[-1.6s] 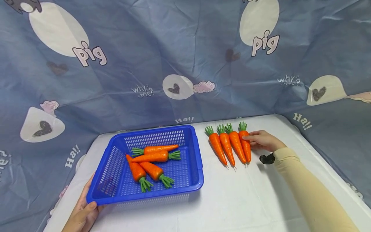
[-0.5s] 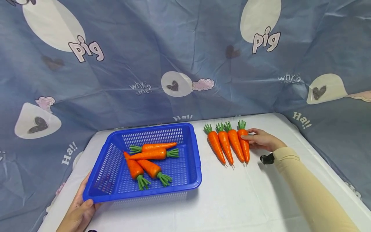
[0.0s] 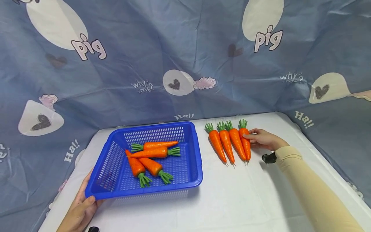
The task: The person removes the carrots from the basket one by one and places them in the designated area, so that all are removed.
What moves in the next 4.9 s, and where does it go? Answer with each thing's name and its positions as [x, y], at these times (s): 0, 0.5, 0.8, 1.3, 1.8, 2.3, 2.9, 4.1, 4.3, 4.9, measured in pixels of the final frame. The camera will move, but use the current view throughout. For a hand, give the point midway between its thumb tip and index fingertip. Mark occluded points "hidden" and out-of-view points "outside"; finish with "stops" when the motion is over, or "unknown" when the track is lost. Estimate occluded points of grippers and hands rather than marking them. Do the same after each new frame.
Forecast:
right hand: [242, 135] [241, 135] [241, 135] [243, 135] [248, 123] [228, 118] [206, 120] [157, 139] [149, 143] [135, 157]

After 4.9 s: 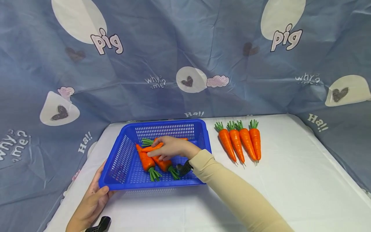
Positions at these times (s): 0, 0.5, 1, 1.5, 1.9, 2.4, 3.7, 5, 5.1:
orange toy carrot with green top: [147, 161] [147, 161] [144, 162] [142, 160] [142, 161] [142, 160] [139, 160] [161, 144] [165, 144]
right hand: [146, 152] [141, 156] [137, 159] [136, 160] [137, 159] [138, 162] [135, 159] [160, 148] [163, 147]

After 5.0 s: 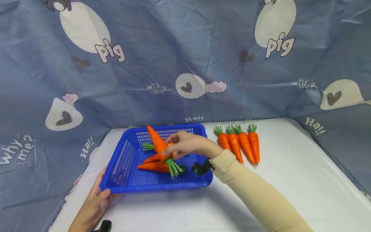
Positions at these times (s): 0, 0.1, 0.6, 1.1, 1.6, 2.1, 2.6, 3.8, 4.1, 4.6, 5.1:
orange toy carrot with green top: [161, 148] [165, 148] [182, 145] [197, 145] [206, 152] [218, 157] [233, 164] [241, 192] stops
right hand: [160, 151] [163, 150] [181, 148] [196, 148] [204, 155] [216, 160] [230, 167] [239, 193] stops

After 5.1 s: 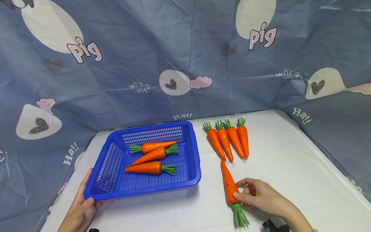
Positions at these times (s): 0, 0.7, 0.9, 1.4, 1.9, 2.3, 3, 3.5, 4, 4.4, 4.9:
right hand: [231, 191] [232, 189] [233, 187] [237, 183] [237, 179] [233, 168] [196, 151] [167, 149] [152, 155] [149, 162] [149, 167]

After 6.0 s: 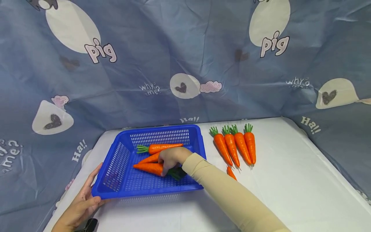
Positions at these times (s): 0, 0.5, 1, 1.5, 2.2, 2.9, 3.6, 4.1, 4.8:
orange toy carrot with green top: [156, 169] [156, 166] [155, 158] [156, 150] [167, 142] [177, 138] [185, 136] [191, 137] [205, 139]
right hand: [156, 172] [157, 169] [157, 161] [158, 154] [167, 146] [176, 143] [184, 141] [190, 143] [205, 145]

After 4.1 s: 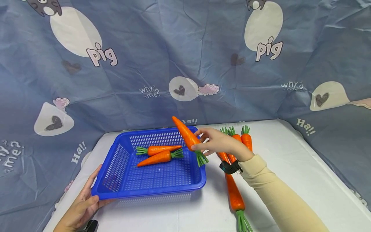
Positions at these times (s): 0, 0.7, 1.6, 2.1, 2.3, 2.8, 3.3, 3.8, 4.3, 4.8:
orange toy carrot with green top: [190, 137] [202, 139] [221, 146] [232, 154] [237, 158] [246, 171] [250, 184] [250, 192] [251, 194] [248, 195]
right hand: [189, 143] [203, 145] [221, 153] [232, 160] [237, 164] [245, 176] [249, 188] [249, 196] [249, 198] [246, 198]

